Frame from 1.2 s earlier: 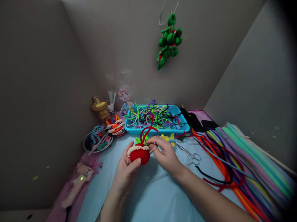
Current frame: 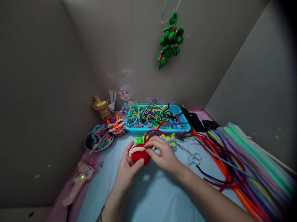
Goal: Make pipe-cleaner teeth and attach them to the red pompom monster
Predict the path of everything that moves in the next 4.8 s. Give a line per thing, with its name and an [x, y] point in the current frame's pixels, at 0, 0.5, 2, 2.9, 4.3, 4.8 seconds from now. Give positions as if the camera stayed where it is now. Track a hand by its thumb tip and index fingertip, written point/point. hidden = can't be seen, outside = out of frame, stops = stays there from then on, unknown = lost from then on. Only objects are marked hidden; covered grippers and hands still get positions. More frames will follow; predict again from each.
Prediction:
red pompom monster with cream teeth: [140, 155] [140, 155] [136, 148] [136, 147] [142, 146] [144, 148]
left hand: [144, 159]/[135, 142] [147, 160]/[135, 142] [133, 152]/[130, 141] [129, 152]/[130, 142] [141, 156]/[131, 142] [133, 152]/[133, 150]
right hand: [148, 149]/[144, 150] [147, 149]/[146, 153] [147, 146]/[147, 147] [146, 147]/[146, 147] [150, 144]/[148, 140] [149, 144]/[152, 137]

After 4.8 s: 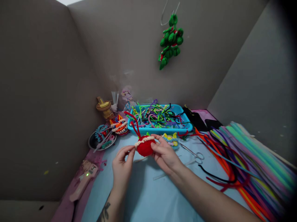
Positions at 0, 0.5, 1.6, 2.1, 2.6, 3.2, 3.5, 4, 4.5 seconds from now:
red pompom monster with cream teeth: [146, 147] [146, 147] [139, 145] [138, 145] [136, 145] [134, 147] [130, 145] [129, 149] [130, 149]
cream pipe cleaner: [141, 160] [141, 160] [141, 160] [141, 160] [141, 160] [141, 160] [141, 160] [145, 157] [152, 153]
left hand: [135, 150]/[135, 149] [138, 152]/[137, 149] [138, 151]/[135, 141] [135, 150]/[132, 140] [133, 151]/[130, 140] [134, 150]/[131, 142] [130, 148]/[124, 143] [127, 151]/[117, 145] [142, 162]/[145, 161]
right hand: [151, 143]/[153, 136] [150, 143]/[153, 138] [218, 134]/[194, 138] unknown

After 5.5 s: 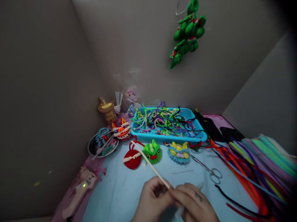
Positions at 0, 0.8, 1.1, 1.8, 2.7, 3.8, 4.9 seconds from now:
cream pipe cleaner: [153, 168] [167, 192] [137, 191] [137, 196] [134, 197] [169, 188] [174, 194]
translucent glue stick: [188, 201] [187, 200] [185, 193] [175, 191] [171, 190] [165, 185] [170, 193]
left hand: [177, 193]/[169, 192] [178, 215]/[184, 211] [167, 190]/[174, 191] [171, 192]/[177, 193] [170, 189]/[174, 191] [173, 187]/[173, 190] [166, 196]/[168, 186]
right hand: [185, 199]/[170, 192] [190, 193]/[180, 197] [188, 193]/[174, 185] [180, 195]/[175, 186] [180, 192]/[171, 183] [187, 201]/[173, 194] [176, 197]/[171, 198]

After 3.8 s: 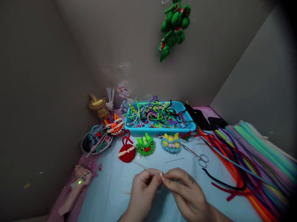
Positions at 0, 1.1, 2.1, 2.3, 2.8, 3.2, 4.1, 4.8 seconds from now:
cream pipe cleaner: [161, 175] [166, 181] [166, 173] [167, 173] [167, 174] [168, 176] [169, 181] [165, 181]
translucent glue stick: [156, 173] [161, 179] [162, 170] [162, 171] [163, 172] [163, 175] [162, 181] [160, 179]
left hand: [163, 174]/[164, 177] [158, 183]/[160, 174] [168, 179]/[167, 180] [170, 180]/[167, 177] [164, 178]/[168, 179] [163, 178]/[168, 181] [168, 183]/[171, 185] [160, 181]/[166, 184]
right hand: [177, 185]/[163, 179] [166, 183]/[162, 184] [173, 173]/[166, 174] [175, 173]/[167, 174] [171, 172]/[168, 178] [168, 176]/[169, 179] [173, 180]/[173, 186] [167, 180]/[168, 185]

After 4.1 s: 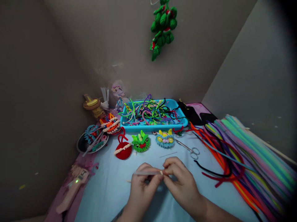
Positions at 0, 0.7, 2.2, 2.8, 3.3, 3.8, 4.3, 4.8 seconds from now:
cream pipe cleaner: [161, 173] [158, 173] [157, 167] [156, 172] [158, 167] [159, 165] [158, 167] [157, 168]
translucent glue stick: [155, 173] [153, 171] [152, 167] [152, 171] [153, 166] stops
left hand: [161, 175]/[164, 176] [154, 173]/[158, 175] [159, 168]/[158, 167] [154, 171]/[158, 172] [155, 171]/[155, 165] [157, 169]/[159, 171] [159, 168]/[158, 170] [157, 167]/[157, 168]
right hand: [165, 172]/[166, 177] [160, 172]/[161, 176] [163, 167]/[159, 173] [161, 174]/[157, 173] [160, 168]/[159, 174] [161, 165]/[161, 170] [164, 167]/[162, 172] [163, 169]/[160, 172]

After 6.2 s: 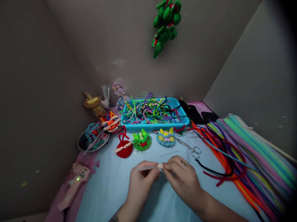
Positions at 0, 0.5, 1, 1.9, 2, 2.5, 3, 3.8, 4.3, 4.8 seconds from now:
translucent glue stick: [155, 167] [152, 167] [155, 161] [153, 165] [153, 165] [153, 163] [154, 162] [153, 164] [154, 161] [154, 161]
left hand: [158, 169]/[159, 167] [152, 167]/[156, 168] [156, 166]/[158, 167] [156, 166]/[156, 167] [155, 165]/[155, 166] [154, 167]/[155, 164] [159, 167]/[159, 168] stops
right hand: [166, 165]/[166, 175] [164, 171]/[159, 168] [165, 163]/[163, 166] [166, 166]/[164, 171] [165, 166]/[164, 168] [164, 165]/[162, 168] [165, 163]/[163, 166] [164, 166]/[159, 166] [166, 162]/[165, 166] [165, 163]/[164, 166]

